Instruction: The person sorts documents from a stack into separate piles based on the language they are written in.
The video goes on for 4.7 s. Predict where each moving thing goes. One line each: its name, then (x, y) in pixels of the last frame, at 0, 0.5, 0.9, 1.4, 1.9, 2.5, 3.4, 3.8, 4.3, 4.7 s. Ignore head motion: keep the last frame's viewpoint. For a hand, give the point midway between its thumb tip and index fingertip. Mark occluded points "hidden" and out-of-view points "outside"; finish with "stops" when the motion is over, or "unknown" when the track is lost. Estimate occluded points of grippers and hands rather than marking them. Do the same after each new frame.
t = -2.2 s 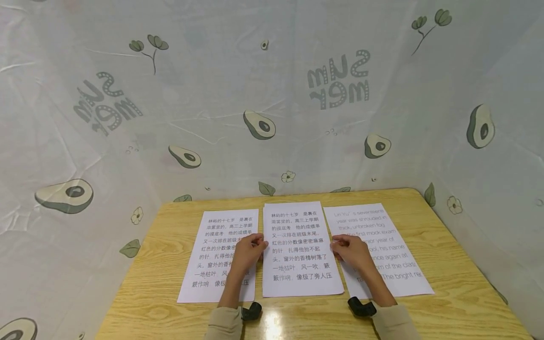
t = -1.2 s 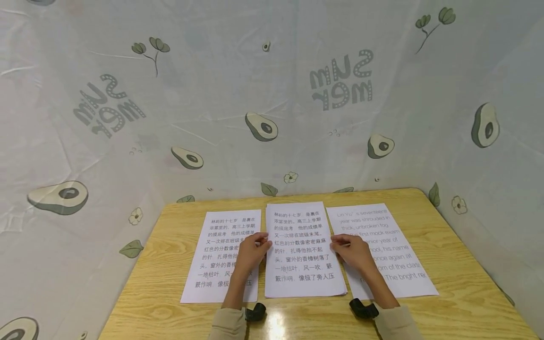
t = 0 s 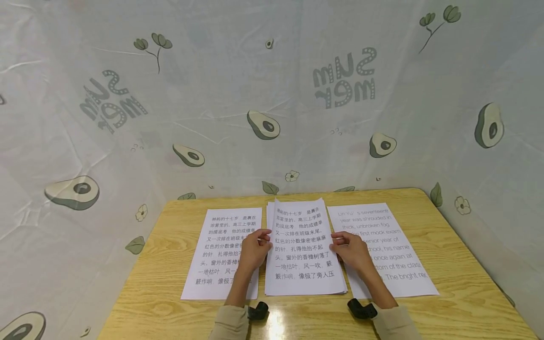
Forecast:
white sheet with Chinese text: (303, 244) (303, 243) (304, 239) (295, 235) (280, 239) (261, 244) (232, 246) (227, 246) stops
left hand: (277, 239) (276, 237) (273, 234) (265, 230) (252, 233) (234, 238) (207, 241) (202, 240) stops
right hand: (336, 242) (336, 240) (338, 235) (331, 232) (318, 237) (298, 242) (270, 246) (264, 247) stops

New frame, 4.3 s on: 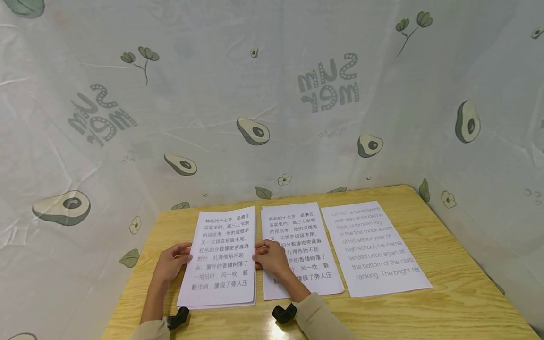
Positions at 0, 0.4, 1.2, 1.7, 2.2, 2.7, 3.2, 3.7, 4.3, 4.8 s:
white sheet with Chinese text: (300, 247) (300, 247) (300, 247) (300, 247) (300, 247) (300, 247) (300, 247) (300, 247) (292, 236) (290, 233)
left hand: (197, 251) (197, 251) (209, 245) (247, 240) (266, 241) (268, 242) (269, 243) stops
right hand: (258, 253) (258, 252) (276, 244) (309, 239) (332, 238) (336, 240) (335, 241) (333, 243) stops

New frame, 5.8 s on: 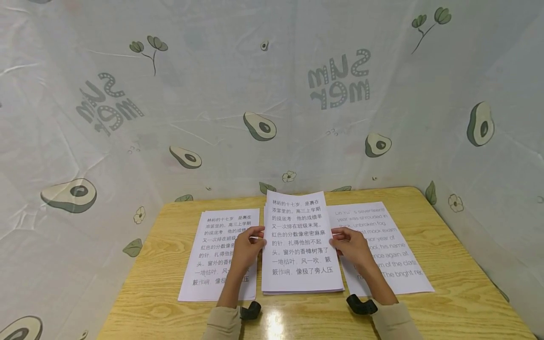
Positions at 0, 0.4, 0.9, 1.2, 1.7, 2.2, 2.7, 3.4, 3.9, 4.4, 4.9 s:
white sheet with Chinese text: (300, 240) (297, 241) (279, 245) (269, 248) (249, 249) (234, 248) (225, 249) (224, 251) stops
left hand: (271, 234) (267, 235) (252, 239) (242, 241) (224, 243) (207, 243) (199, 245) (201, 246) (200, 243) (221, 238) (257, 234)
right hand: (335, 236) (331, 237) (314, 239) (304, 242) (286, 245) (271, 244) (262, 245) (262, 247) (264, 245) (295, 241) (331, 236)

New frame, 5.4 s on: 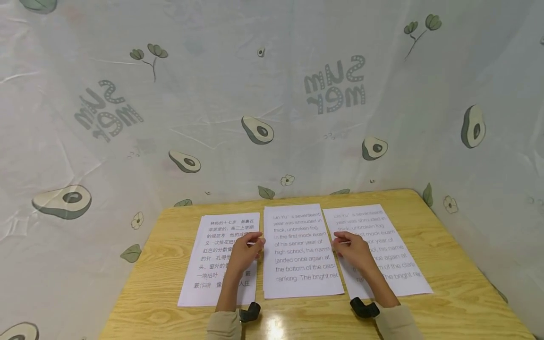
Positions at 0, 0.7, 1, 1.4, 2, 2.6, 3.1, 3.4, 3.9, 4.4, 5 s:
white sheet with English text: (301, 248) (301, 248) (301, 248) (301, 248) (300, 247) (300, 241) (306, 242) (325, 242) (353, 242) (368, 241) (374, 243)
left hand: (269, 237) (270, 240) (271, 242) (272, 243) (274, 241) (269, 236) (276, 237) (294, 237) (322, 236) (334, 235) (340, 236)
right hand: (338, 239) (337, 242) (335, 242) (333, 243) (330, 241) (334, 236) (340, 236) (359, 237) (389, 238) (403, 237) (408, 239)

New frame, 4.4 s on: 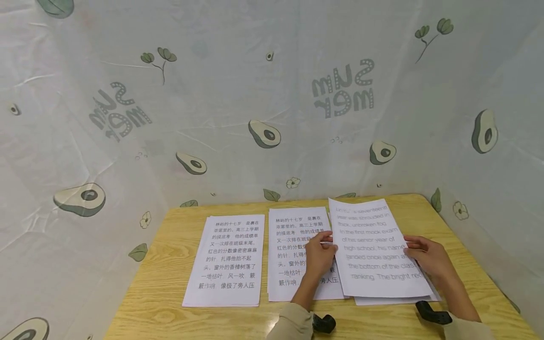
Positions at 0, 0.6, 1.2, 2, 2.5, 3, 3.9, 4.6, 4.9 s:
white sheet with English text: (374, 246) (380, 249) (381, 250) stops
left hand: (340, 239) (345, 241) (346, 242) (338, 241) (296, 238) (276, 236) (275, 239) stops
right hand: (410, 243) (415, 245) (415, 246) (410, 241) (364, 240) (337, 237) (337, 241) stops

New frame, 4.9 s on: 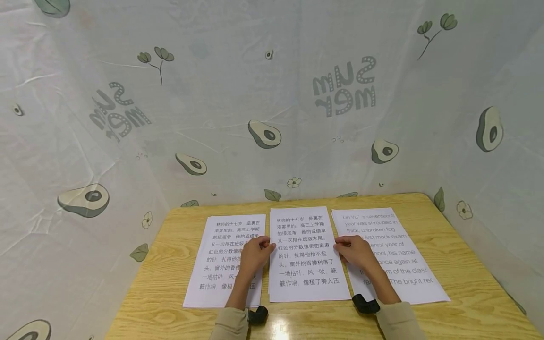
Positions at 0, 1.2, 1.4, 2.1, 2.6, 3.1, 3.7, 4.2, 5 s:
white sheet with Chinese text: (307, 251) (306, 251) (306, 251) (306, 247) (302, 249) (281, 251) (262, 256) (244, 256) (230, 256)
left hand: (277, 242) (279, 241) (279, 242) (276, 237) (273, 239) (254, 240) (236, 244) (219, 245) (208, 248)
right hand: (339, 244) (337, 243) (338, 242) (340, 237) (337, 238) (318, 242) (299, 247) (282, 248) (269, 251)

